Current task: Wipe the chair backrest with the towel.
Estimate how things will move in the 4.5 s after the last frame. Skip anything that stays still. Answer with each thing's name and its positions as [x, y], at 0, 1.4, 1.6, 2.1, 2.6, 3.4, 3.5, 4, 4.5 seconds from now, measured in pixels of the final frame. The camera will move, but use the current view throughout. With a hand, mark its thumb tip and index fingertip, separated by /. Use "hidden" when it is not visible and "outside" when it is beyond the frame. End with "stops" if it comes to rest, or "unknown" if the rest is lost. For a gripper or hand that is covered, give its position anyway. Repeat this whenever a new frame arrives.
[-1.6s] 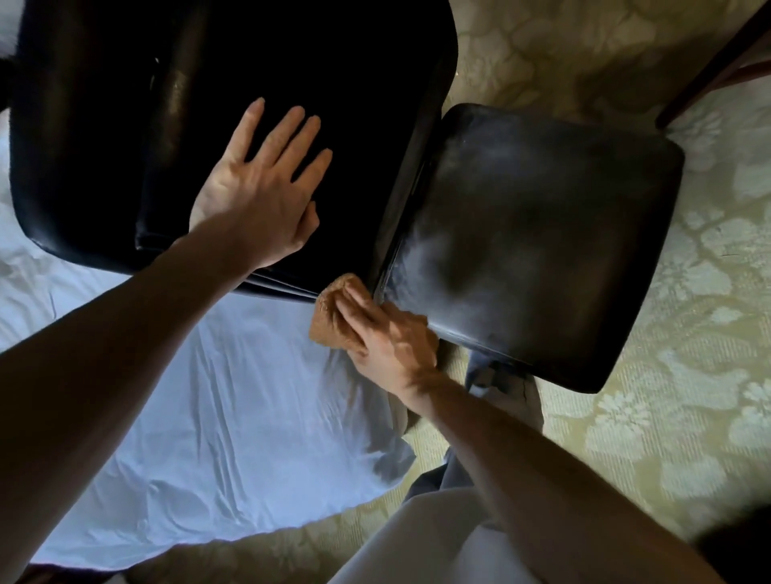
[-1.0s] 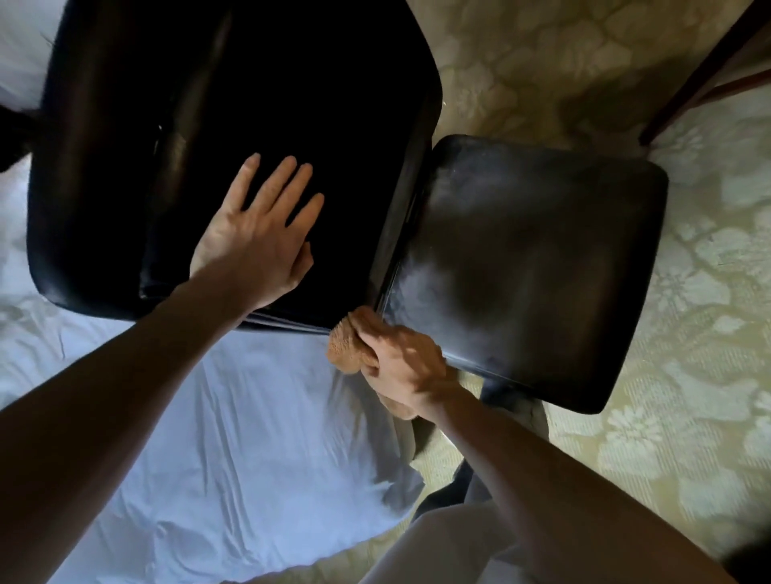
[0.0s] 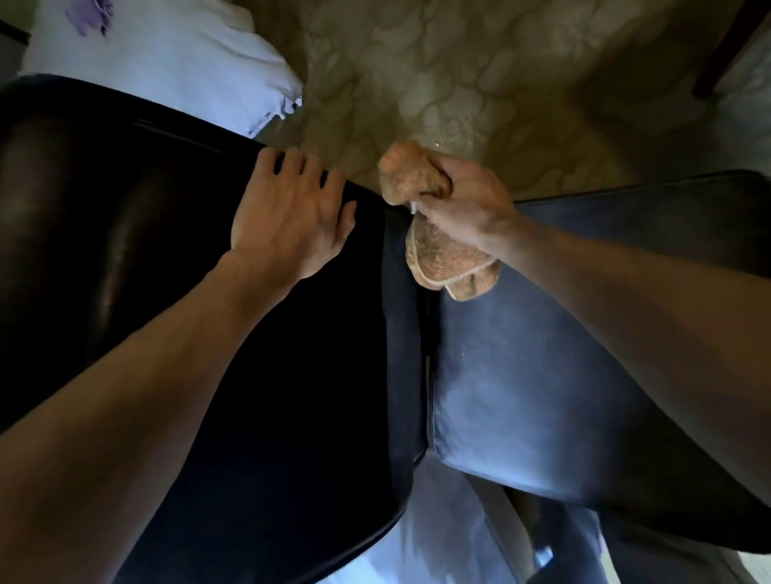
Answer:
orange towel: [436, 235] [436, 302] [404, 403] [404, 351] [420, 431] [432, 513] [434, 510] [435, 468] [502, 246]
black leather swivel chair: [404, 349] [392, 377] [388, 335] [388, 401] [380, 391] [409, 395] [409, 391] [419, 355] [448, 307]
left hand: [350, 199]/[315, 185] [358, 214]/[335, 196] [361, 216]/[337, 199] [380, 293]/[381, 234] [387, 350]/[393, 285] [389, 342]/[397, 281] [391, 340]/[398, 279] [421, 277]/[438, 214] [462, 192]/[434, 150]
right hand: [412, 197]/[413, 166] [405, 273]/[412, 269] [398, 413]/[392, 377] [400, 359]/[397, 327] [428, 432]/[415, 389] [432, 520]/[418, 467] [436, 529]/[422, 484] [427, 444]/[416, 413] [497, 247]/[503, 225]

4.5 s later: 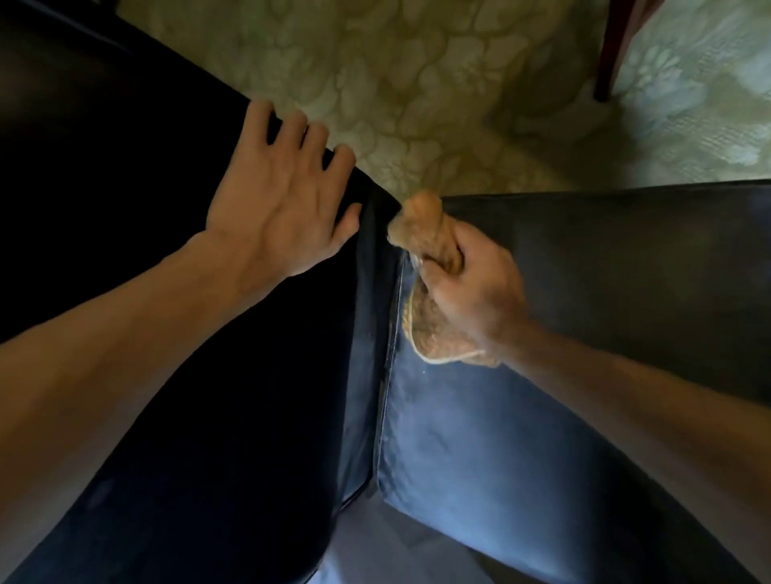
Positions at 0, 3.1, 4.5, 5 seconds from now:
orange towel: [429, 259] [415, 356] hidden [356, 484]
black leather swivel chair: [379, 349] [369, 373] [387, 367] [376, 378]
left hand: [359, 202]/[313, 160] [367, 255]/[354, 192] [365, 256]/[352, 194] [376, 329]/[385, 251]
right hand: [421, 261]/[424, 235] [411, 327]/[413, 303] unknown

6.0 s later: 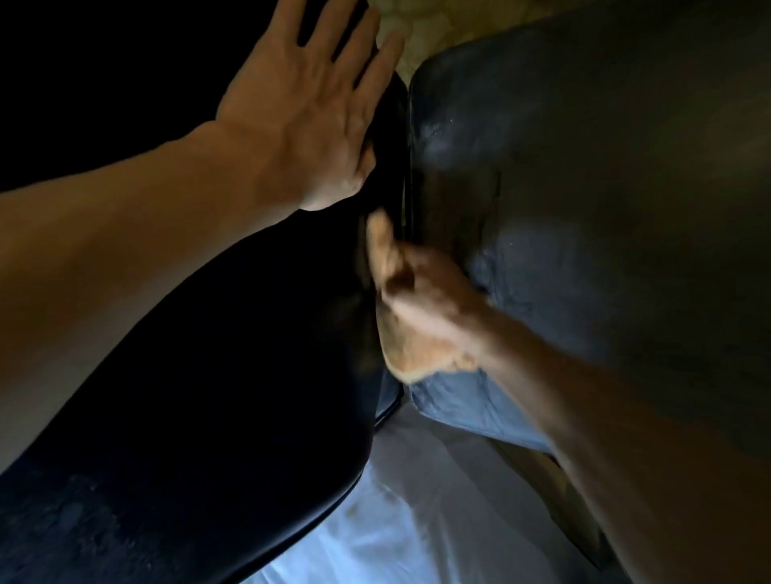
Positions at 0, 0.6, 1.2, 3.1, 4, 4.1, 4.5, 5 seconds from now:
orange towel: [395, 325] [393, 364] [383, 460] [418, 368] [420, 259] [416, 351] [460, 513] [433, 409]
black leather swivel chair: [361, 259] [362, 263] [398, 265] [396, 247] [365, 240] [409, 191] [398, 261] [218, 349]
left hand: [389, 146]/[411, 18] [385, 136]/[405, 19] [384, 134]/[395, 18] [395, 148]/[404, 58] [392, 135]/outside [389, 138]/outside [387, 149]/[401, 33] [148, 294]/[201, 158]
right hand: [380, 258]/[362, 283] [373, 304]/[371, 262] [377, 407]/[386, 365] [401, 293]/[395, 299] [399, 212]/[390, 200] [396, 299]/[382, 277] [411, 440]/[405, 417] [390, 331]/[382, 310]

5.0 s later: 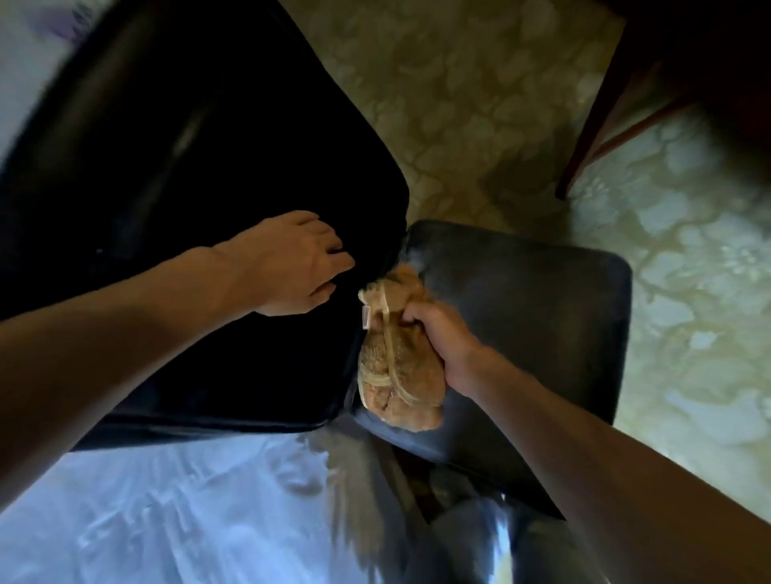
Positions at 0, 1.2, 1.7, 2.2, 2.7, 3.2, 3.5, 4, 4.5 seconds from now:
orange towel: [398, 355] [199, 416] outside outside outside outside outside outside outside
black leather swivel chair: [343, 307] [324, 452] [266, 396] [289, 448] [293, 506] outside outside [444, 498] [429, 497]
left hand: [341, 283]/[360, 251] outside outside outside outside outside outside outside outside
right hand: [398, 320]/[387, 319] [159, 398]/[163, 306] outside/[88, 527] outside outside/[221, 580] outside outside outside outside

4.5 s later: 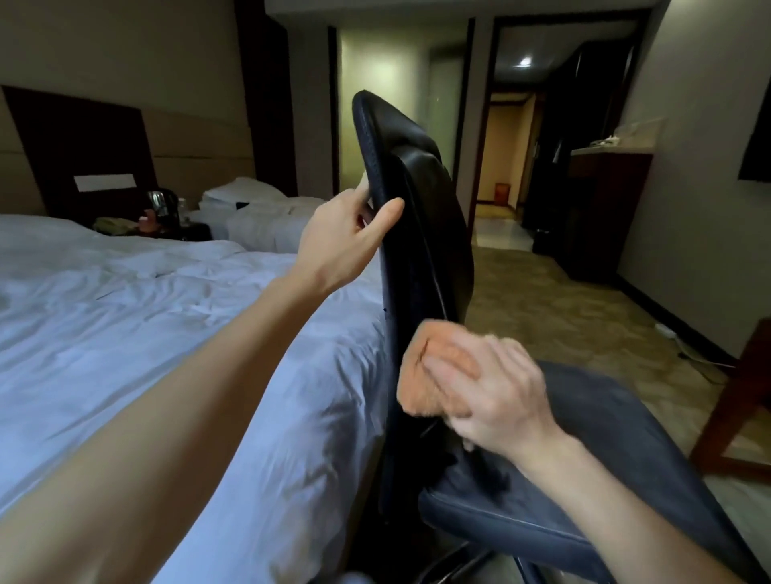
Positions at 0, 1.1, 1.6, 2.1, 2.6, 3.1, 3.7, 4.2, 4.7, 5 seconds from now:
orange towel: [428, 367] [449, 465] [433, 481] [402, 497] [401, 487] [388, 456] [387, 414] [450, 480] [391, 435] [491, 538]
black leather swivel chair: [440, 434] [455, 374] [457, 385] [457, 385] [457, 385] [440, 376] [436, 368] [438, 374] [445, 373] [445, 384]
left hand: [394, 200]/[390, 199] [378, 304]/[369, 263] [386, 450]/[393, 454] [368, 448]/[398, 458] [390, 444]/[399, 460] [391, 449]/[389, 451] [384, 430]/[379, 417] [455, 529]/[439, 492] [400, 462]/[386, 451] [506, 577]/[488, 554]
right hand: [450, 388]/[429, 358] [473, 499]/[457, 462] [437, 482]/[454, 441] [379, 466]/[385, 465] [392, 448]/[383, 443] [437, 422]/[415, 407] [427, 408]/[417, 416] [427, 414]/[400, 411] [449, 402]/[413, 389] [451, 425]/[414, 411]

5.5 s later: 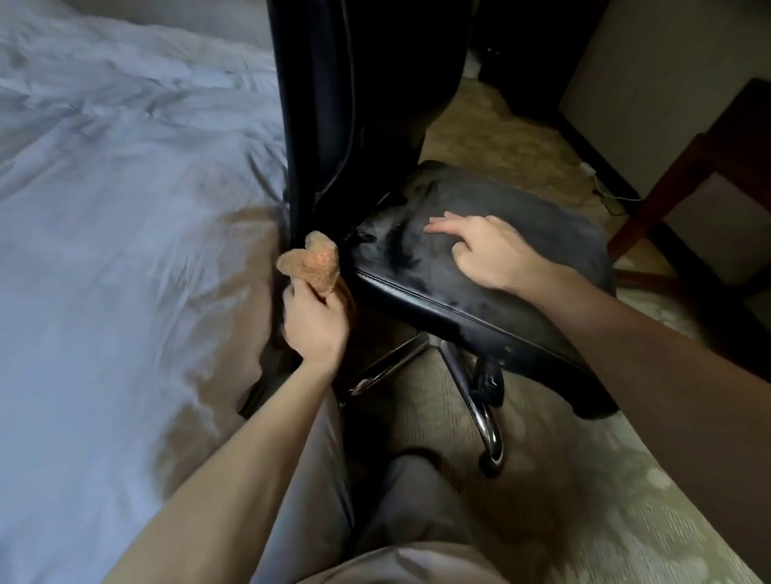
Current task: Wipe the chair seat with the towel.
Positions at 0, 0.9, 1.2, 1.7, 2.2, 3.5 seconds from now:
orange towel: [313, 267] [491, 310] [473, 335] [549, 373] [485, 353] [664, 425]
black leather swivel chair: [404, 205] [426, 223] [426, 223] [425, 236] [426, 235] hidden
left hand: [327, 288]/[310, 281] [488, 283]/[509, 298] [419, 300]/[451, 328] [404, 294]/[443, 312] [398, 291]/[443, 309] unknown
right hand: [469, 243]/[425, 226] [485, 357]/[522, 296] [476, 376]/[499, 320] [552, 410]/[574, 358] [501, 397]/[502, 339] [660, 444]/[710, 414]

